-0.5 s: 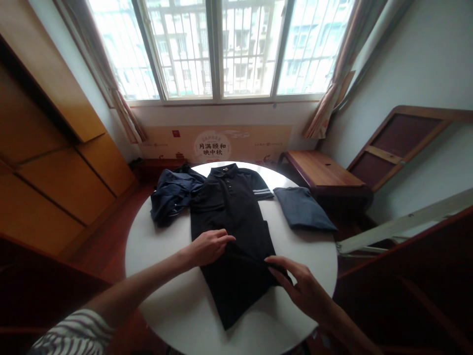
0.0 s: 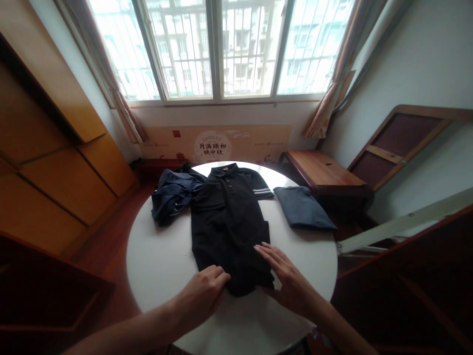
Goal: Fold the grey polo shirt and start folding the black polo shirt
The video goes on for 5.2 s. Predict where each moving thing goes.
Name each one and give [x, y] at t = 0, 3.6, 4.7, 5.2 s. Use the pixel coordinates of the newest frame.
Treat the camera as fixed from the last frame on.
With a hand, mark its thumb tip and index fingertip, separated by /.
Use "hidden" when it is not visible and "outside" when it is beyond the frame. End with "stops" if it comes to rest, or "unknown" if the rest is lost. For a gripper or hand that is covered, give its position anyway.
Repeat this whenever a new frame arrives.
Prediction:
left hand: [219, 288]/[231, 286] [212, 180]/[212, 181] [246, 226]/[245, 212] [245, 227]/[245, 213]
right hand: [263, 281]/[254, 249] [243, 190]/[242, 183] [260, 181]/[262, 177] unknown

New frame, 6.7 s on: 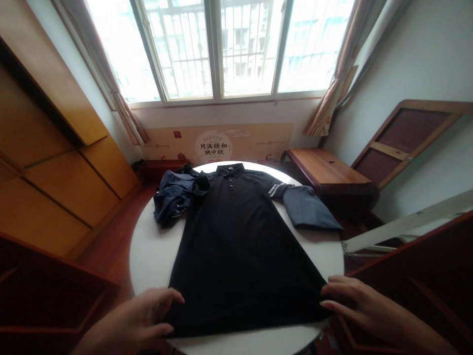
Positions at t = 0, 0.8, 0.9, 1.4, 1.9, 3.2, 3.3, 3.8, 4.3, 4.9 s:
right hand: [323, 294]/[319, 294] [230, 218]/[234, 222] [230, 218]/[234, 222] [220, 236]/[223, 235] [254, 177]/[260, 172] [303, 296]/[285, 289] [315, 292]/[290, 274] [349, 313]/[314, 281] [339, 286]/[322, 265] [279, 179]/[283, 183]

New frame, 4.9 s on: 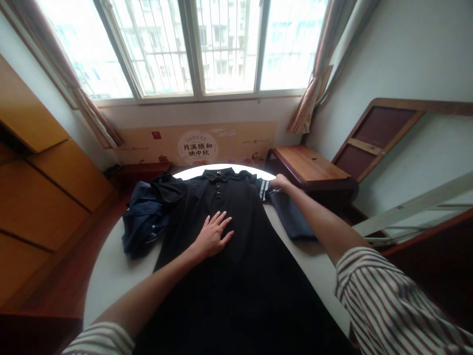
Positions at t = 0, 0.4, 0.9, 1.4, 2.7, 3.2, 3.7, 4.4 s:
right hand: [268, 183]/[272, 187] [272, 163]/[273, 163] [248, 180]/[251, 180] [249, 181]/[251, 179] [263, 205]/[255, 190] [267, 209]/[268, 196] unknown

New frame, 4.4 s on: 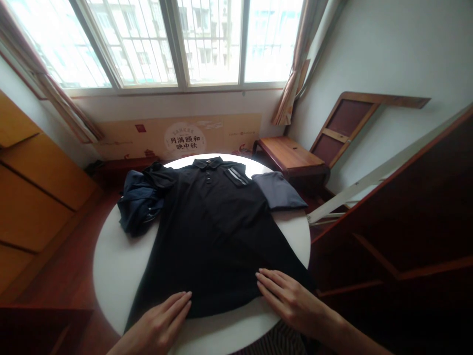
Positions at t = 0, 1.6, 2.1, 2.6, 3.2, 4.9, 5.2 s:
left hand: [171, 320]/[195, 306] outside/[145, 340] unknown
right hand: [268, 297]/[255, 287] [324, 289]/[293, 271] [200, 189]/[196, 187] [199, 258]/[181, 243] [194, 263]/[178, 248] [186, 171]/[187, 163] [186, 165]/[186, 159]

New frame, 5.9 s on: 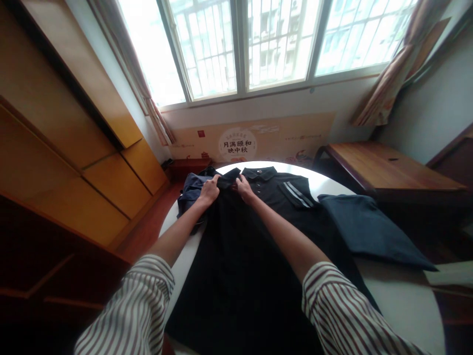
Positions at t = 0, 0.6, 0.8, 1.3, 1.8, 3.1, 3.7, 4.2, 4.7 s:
left hand: [214, 188]/[220, 177] [215, 195]/[225, 182] [212, 191]/[220, 184] [221, 187]/[219, 186] [237, 190]/[237, 195] [225, 176]/[223, 174] [207, 248]/[201, 247] [197, 240]/[195, 243] [201, 242]/[197, 246]
right hand: [234, 178]/[234, 172] [223, 212]/[226, 201] [209, 289]/[206, 252] [192, 345]/[201, 317] outside/[200, 320] outside/[202, 346] unknown

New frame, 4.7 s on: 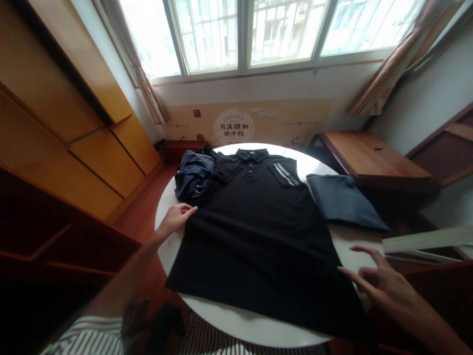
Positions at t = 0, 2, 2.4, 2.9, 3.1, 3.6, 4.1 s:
black polo shirt: [252, 215] [248, 215] [249, 214] [254, 199] [254, 202] [253, 210] [253, 209]
left hand: [199, 211]/[194, 215] [220, 153]/[218, 152] [218, 148]/[216, 147] [228, 218]/[232, 213] [215, 278]/[224, 260] [215, 286]/[221, 277] [209, 283]/[220, 279]
right hand: [342, 275]/[343, 260] [288, 154]/[295, 160] [299, 153]/[299, 154] [280, 225]/[283, 230] [271, 291]/[269, 277] [253, 299]/[249, 287] [243, 295]/[242, 290]

